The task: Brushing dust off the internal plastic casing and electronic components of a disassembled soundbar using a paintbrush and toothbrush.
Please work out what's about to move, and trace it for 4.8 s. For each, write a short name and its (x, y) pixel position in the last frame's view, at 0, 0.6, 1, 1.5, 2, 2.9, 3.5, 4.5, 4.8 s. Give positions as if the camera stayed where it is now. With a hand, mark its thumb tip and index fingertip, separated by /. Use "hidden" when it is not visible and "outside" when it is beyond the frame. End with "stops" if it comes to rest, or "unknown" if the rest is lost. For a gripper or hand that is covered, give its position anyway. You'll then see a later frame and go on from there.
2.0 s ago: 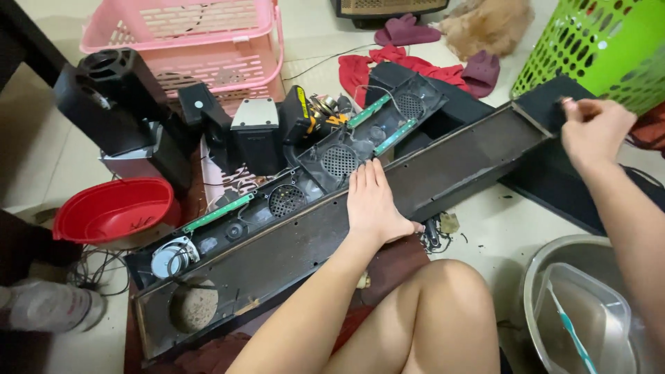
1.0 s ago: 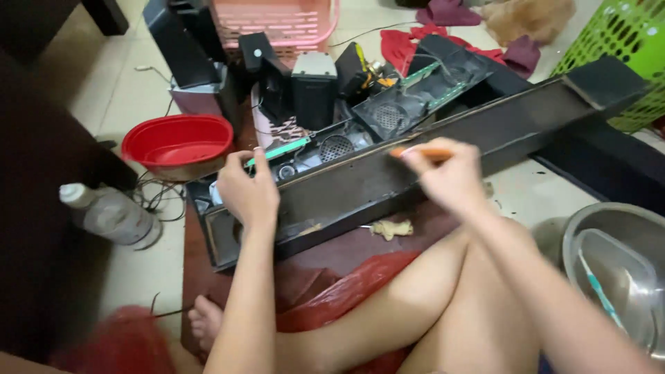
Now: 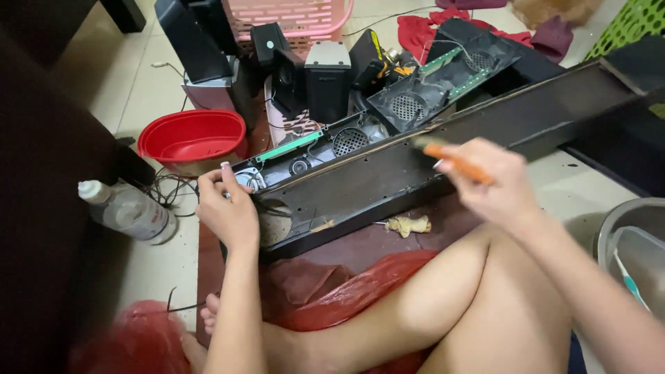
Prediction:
orange-handled paintbrush: (452, 161) (426, 148) (376, 158) (314, 170) (347, 192) (340, 199) (389, 162) (374, 147) (276, 185)
left hand: (223, 169)/(226, 175) (221, 167)/(223, 176) (224, 165)/(227, 174) (215, 165)/(220, 172) (157, 226)/(172, 229) (281, 210)/(254, 185) (202, 208)/(208, 206) (148, 237)/(181, 242) (153, 238)/(191, 242)
right hand: (444, 167)/(437, 153) (413, 152)/(415, 148) (578, 103)/(581, 106) (309, 183)/(323, 195) (371, 165)/(371, 188) (363, 171)/(346, 182) (411, 136)/(421, 164) (360, 142)/(382, 145) (261, 176)/(276, 181)

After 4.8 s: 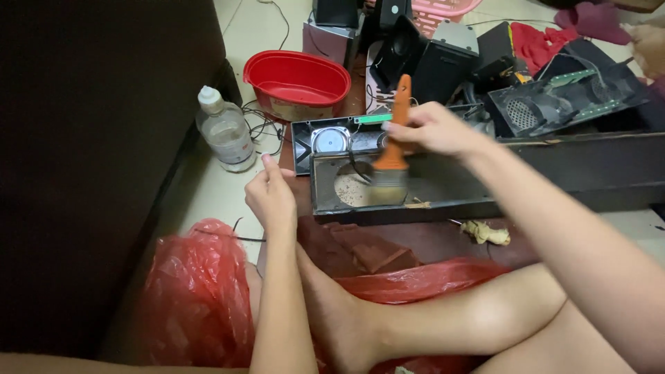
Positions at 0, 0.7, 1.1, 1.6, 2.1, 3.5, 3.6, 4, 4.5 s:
long black soundbar casing: (530, 175) (530, 175) (530, 175) (530, 175) (560, 176) (527, 169) (524, 168) (498, 174) (510, 175)
orange-handled paintbrush: (394, 145) (556, 150) (421, 159) outside (610, 188) outside outside outside (547, 231)
left hand: (265, 157)/(291, 174) (269, 166)/(292, 180) (288, 158)/(295, 177) (441, 132)/(417, 113) (551, 158)/(530, 133) (633, 198)/(596, 129) (622, 211)/(596, 133) (614, 214)/(601, 136) (607, 204)/(597, 126)
right hand: (383, 132)/(395, 142) (551, 141)/(563, 154) (418, 157)/(422, 167) outside (636, 189)/(642, 185) outside outside outside (634, 226)/(638, 225)

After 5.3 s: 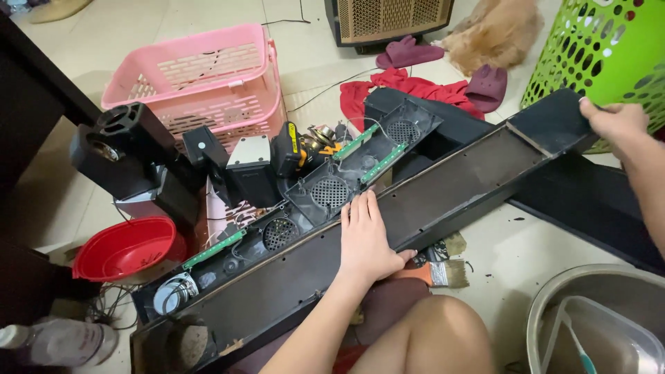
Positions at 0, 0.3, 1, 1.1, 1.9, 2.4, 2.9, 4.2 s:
long black soundbar casing: (364, 237) (365, 233) (373, 243) (360, 241) (363, 230) (397, 214) (382, 213) (390, 218)
black plastic panel with speaker driver: (231, 260) (231, 260) (231, 260) (231, 260) (87, 263) (272, 329) (278, 331) (335, 307)
left hand: (411, 251)/(368, 192) (412, 253)/(370, 193) outside outside outside outside/(104, 338) outside/(90, 331) (90, 333)/(119, 330)
right hand: (586, 106)/(601, 114) (581, 117)/(622, 110) (258, 372)/(215, 293) outside/(214, 296) outside/(177, 271) (273, 355)/(230, 242) (277, 348)/(236, 238) (356, 301)/(367, 243)

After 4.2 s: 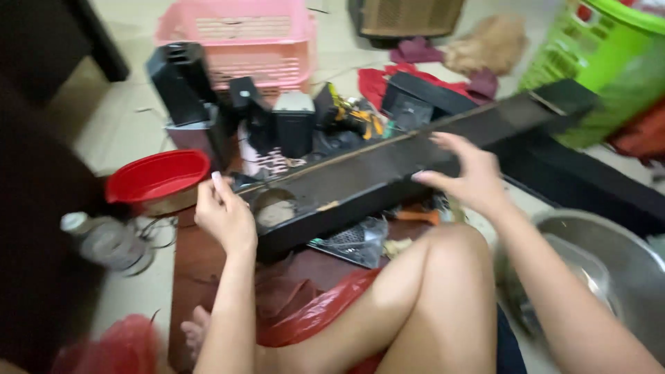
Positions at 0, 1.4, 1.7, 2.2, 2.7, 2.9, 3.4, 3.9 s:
long black soundbar casing: (416, 166) (404, 161) (394, 166) (408, 168) stops
teal and white toothbrush: hidden (609, 296) (637, 289) (639, 305) (481, 139) (329, 135) (216, 229) (220, 231)
left hand: (215, 176)/(231, 183) (396, 195)/(391, 213) (392, 194)/(386, 213) (375, 181)/(373, 197) (242, 178)/(259, 194) (149, 236)/(179, 239) (140, 265)/(166, 272) (142, 278)/(167, 281)
right hand: (420, 180)/(434, 137) (630, 326)/(645, 322) (650, 318)/(660, 317) (650, 336)/(664, 346) (498, 162)/(495, 165) (356, 148)/(353, 144) (208, 205)/(207, 202) (211, 207)/(214, 200)

